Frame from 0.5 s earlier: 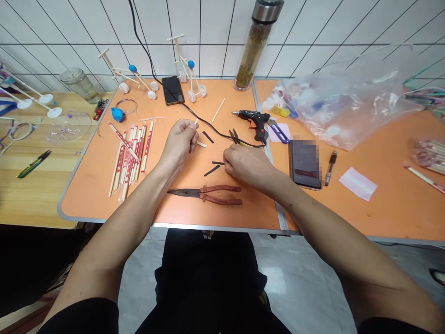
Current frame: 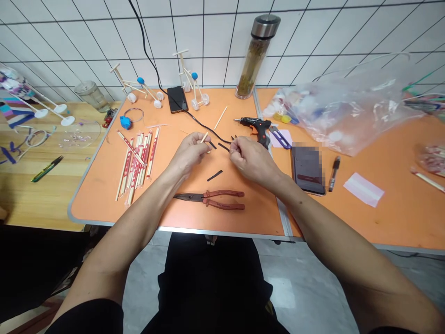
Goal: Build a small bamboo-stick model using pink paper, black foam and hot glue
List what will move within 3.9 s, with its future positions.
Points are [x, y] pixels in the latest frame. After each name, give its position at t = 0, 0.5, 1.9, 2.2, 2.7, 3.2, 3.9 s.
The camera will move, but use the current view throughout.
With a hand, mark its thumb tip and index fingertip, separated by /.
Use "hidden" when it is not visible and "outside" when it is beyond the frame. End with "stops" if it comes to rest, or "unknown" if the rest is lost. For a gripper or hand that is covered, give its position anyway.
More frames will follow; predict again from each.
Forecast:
short bamboo stick: [204, 138] [204, 139] [213, 138] [216, 139] stops
black foam strip: [224, 147] [218, 147] [222, 138] stops
left hand: [211, 148]/[209, 141] [218, 145]/[209, 145] [219, 137]/[213, 144] [217, 139]/[215, 146] stops
right hand: [235, 152]/[230, 155] [228, 150]/[225, 151] [219, 137]/[227, 145] [220, 137]/[226, 144] [221, 138]/[225, 144] [218, 137]/[225, 145] [218, 135]/[225, 146]

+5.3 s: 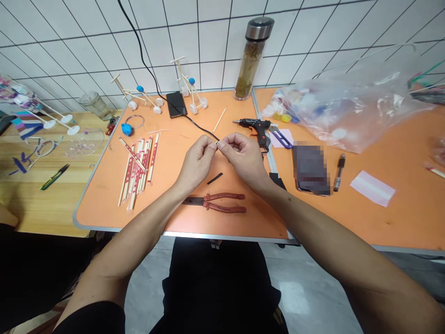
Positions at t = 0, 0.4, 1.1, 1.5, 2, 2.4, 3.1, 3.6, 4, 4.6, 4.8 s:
left hand: [215, 142]/[212, 153] [214, 144]/[211, 151] [217, 147]/[212, 152] [218, 147]/[213, 153] [218, 147]/[213, 154] [220, 148]/[214, 155] [218, 141]/[211, 153] [220, 142]/[213, 154] [222, 146]/[214, 155] stops

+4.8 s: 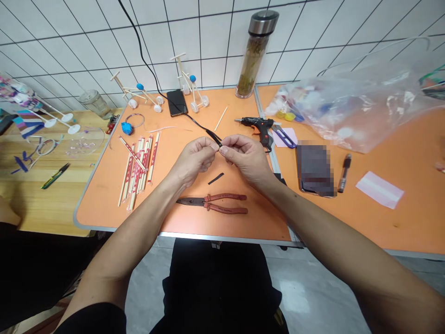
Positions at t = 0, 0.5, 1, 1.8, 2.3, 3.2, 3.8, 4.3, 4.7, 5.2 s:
black foam strip: [213, 137] [215, 138] [214, 139] [216, 139] [216, 141] [218, 141] [223, 146] [224, 148] [221, 146] [221, 144]
left hand: [227, 147]/[212, 152] [228, 147]/[211, 152] [226, 149]/[211, 154] [222, 152]/[215, 152] [222, 152]/[214, 152] [222, 152]/[217, 151] [220, 155]/[220, 155] [217, 154]/[219, 155] [213, 147]/[216, 148] [215, 145]/[215, 146]
right hand: [217, 148]/[222, 147] [217, 149]/[222, 148] [216, 150]/[222, 148] [215, 150]/[223, 148] [216, 150]/[224, 148] [217, 150]/[224, 147] [223, 143]/[226, 139] [221, 150]/[225, 152] [224, 149]/[221, 154] [227, 147]/[220, 151]

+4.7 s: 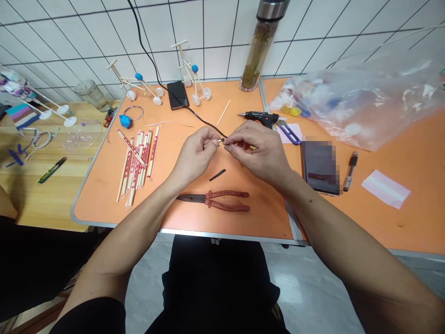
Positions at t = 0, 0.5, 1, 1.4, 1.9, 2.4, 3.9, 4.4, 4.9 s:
left hand: [215, 142]/[218, 143] [218, 140]/[218, 141] [220, 144]/[219, 143] [218, 146]/[216, 145] [222, 140]/[213, 142] [226, 141]/[214, 143] [228, 142]/[215, 142] [231, 139]/[217, 144] [232, 138]/[219, 146]
right hand: [227, 144]/[224, 149] [230, 142]/[222, 147] [230, 143]/[221, 147] [228, 146]/[218, 149] [227, 143]/[225, 136] [216, 144]/[222, 142] [223, 136]/[227, 139] stops

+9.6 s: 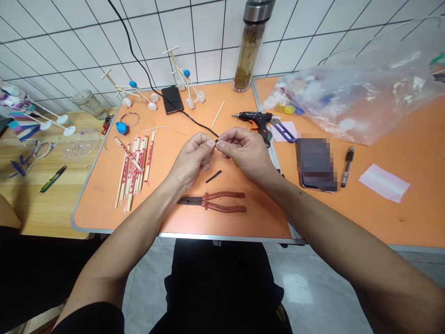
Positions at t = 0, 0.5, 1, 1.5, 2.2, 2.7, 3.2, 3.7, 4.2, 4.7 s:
left hand: [224, 140]/[210, 148] [220, 139]/[213, 147] [222, 137]/[215, 148] [222, 137]/[217, 150] [221, 137]/[213, 148] [222, 137]/[214, 148] [222, 137]/[214, 145] [219, 136]/[209, 151] [215, 132]/[206, 148] [220, 136]/[209, 151]

